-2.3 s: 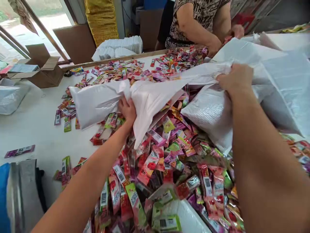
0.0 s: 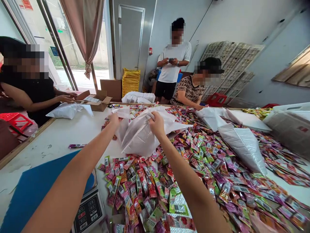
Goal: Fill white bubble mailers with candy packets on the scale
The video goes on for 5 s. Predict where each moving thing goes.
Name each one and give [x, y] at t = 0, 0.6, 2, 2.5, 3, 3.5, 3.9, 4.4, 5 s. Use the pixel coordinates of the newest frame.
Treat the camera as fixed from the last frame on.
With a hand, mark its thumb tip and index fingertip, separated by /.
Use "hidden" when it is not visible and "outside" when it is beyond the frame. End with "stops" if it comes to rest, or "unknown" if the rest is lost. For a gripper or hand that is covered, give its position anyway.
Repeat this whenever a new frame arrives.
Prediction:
white bubble mailer: [156, 166] [156, 166] [156, 166] [168, 143] [134, 154] [84, 169] [61, 180] [67, 176] [64, 179]
white bubble mailer: [140, 134] [152, 141] [151, 144] stops
white bubble mailer: [121, 120] [131, 126] stops
left hand: [120, 111]/[118, 107] [139, 152]/[131, 143] unknown
right hand: [148, 118]/[149, 119] [180, 148]/[179, 143] [179, 199]/[185, 187] [177, 132]/[178, 133] unknown

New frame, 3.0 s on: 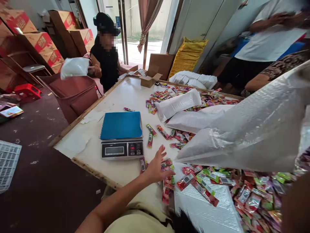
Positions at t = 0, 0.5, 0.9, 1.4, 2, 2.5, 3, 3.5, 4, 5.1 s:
white bubble mailer: [181, 122] [142, 118] [122, 122] [126, 121] stops
bunch of candy packets: hidden hidden hidden hidden hidden hidden [140, 126] [183, 148] [181, 151] [177, 141]
left hand: [176, 175]/[164, 144] [113, 120]/[115, 120] [110, 110]/[107, 115] [108, 110]/[107, 111] [100, 108]/[94, 105] [107, 115]/[104, 110] [108, 117]/[106, 112] [93, 128]/[91, 124] [94, 130]/[93, 127] [98, 129]/[99, 128]

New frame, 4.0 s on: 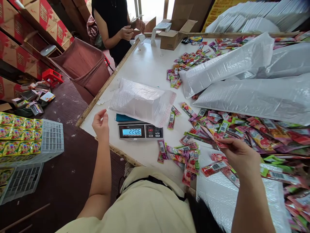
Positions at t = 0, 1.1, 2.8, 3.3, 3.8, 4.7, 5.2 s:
white bubble mailer: [142, 102] [142, 102] [123, 51] [145, 55] [145, 51] [143, 41] [143, 41]
white bubble mailer: [254, 97] [254, 97] [251, 89] [276, 75] [129, 58] [145, 108] [145, 108]
bunch of candy packets: [213, 136] [210, 125] hidden hidden hidden hidden hidden
left hand: [106, 113]/[105, 110] [110, 113]/[110, 112] [122, 35]/[116, 40] [167, 59]/[161, 61] [114, 76]/[128, 81] [103, 117]/[94, 110] [105, 107]/[98, 100]
right hand: [219, 146]/[218, 142] [220, 126]/[220, 125] [301, 95]/outside [302, 31]/[299, 29] [165, 81]/[156, 93] [185, 124]/[179, 122] [177, 133]/[175, 132]

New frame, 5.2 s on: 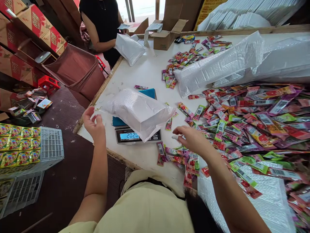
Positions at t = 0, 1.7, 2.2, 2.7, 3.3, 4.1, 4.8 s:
handful of candy packets: [174, 154] [153, 115] [153, 111] [154, 112] [154, 112] [154, 112] hidden
bunch of red candy packets: hidden hidden hidden hidden [192, 121] [214, 124] [151, 119]
left hand: [99, 114]/[92, 107] [148, 96]/[149, 96] [153, 97]/[152, 90] [114, 108]/[113, 105] [120, 125]/[115, 120] [119, 129]/[119, 126] [114, 128]/[115, 125]
right hand: [175, 135]/[172, 134] [160, 123]/[158, 122] [158, 118]/[150, 107] [177, 132]/[172, 129] [186, 129]/[190, 120] [210, 131]/[207, 122] [148, 118]/[141, 118]

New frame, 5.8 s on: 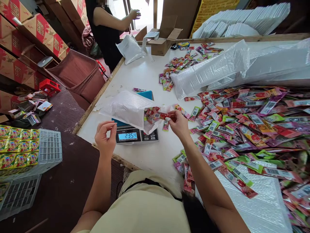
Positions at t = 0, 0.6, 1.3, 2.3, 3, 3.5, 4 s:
white bubble mailer: [133, 109] [133, 109] [133, 109] [96, 68] [124, 75] [123, 78] [123, 78]
white bubble mailer: [211, 69] [211, 69] [211, 69] [211, 69] [204, 57] [199, 26] [129, 106]
bunch of red candy packets: [156, 116] [182, 123] [217, 146] hidden hidden hidden hidden
left hand: [115, 126]/[116, 124] [113, 128]/[114, 126] [116, 127]/[117, 125] [83, 39]/[77, 40] [149, 73]/[146, 71] [148, 84]/[164, 92] [109, 100]/[110, 104]
right hand: [167, 118]/[168, 114] [180, 118]/[181, 116] [221, 140]/[230, 145] [213, 125]/[208, 124] [221, 34]/[225, 33] unknown

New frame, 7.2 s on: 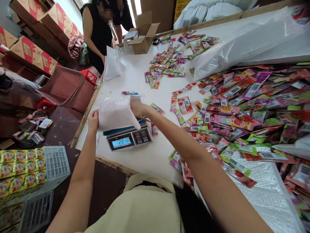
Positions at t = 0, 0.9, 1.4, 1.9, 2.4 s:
green candy packet: hidden hidden [151, 111] [155, 119] [151, 112]
left hand: [97, 111]/[99, 112] [91, 121]/[91, 119] [90, 123]/[91, 122] [88, 125]/[89, 123] [89, 126]/[90, 125]

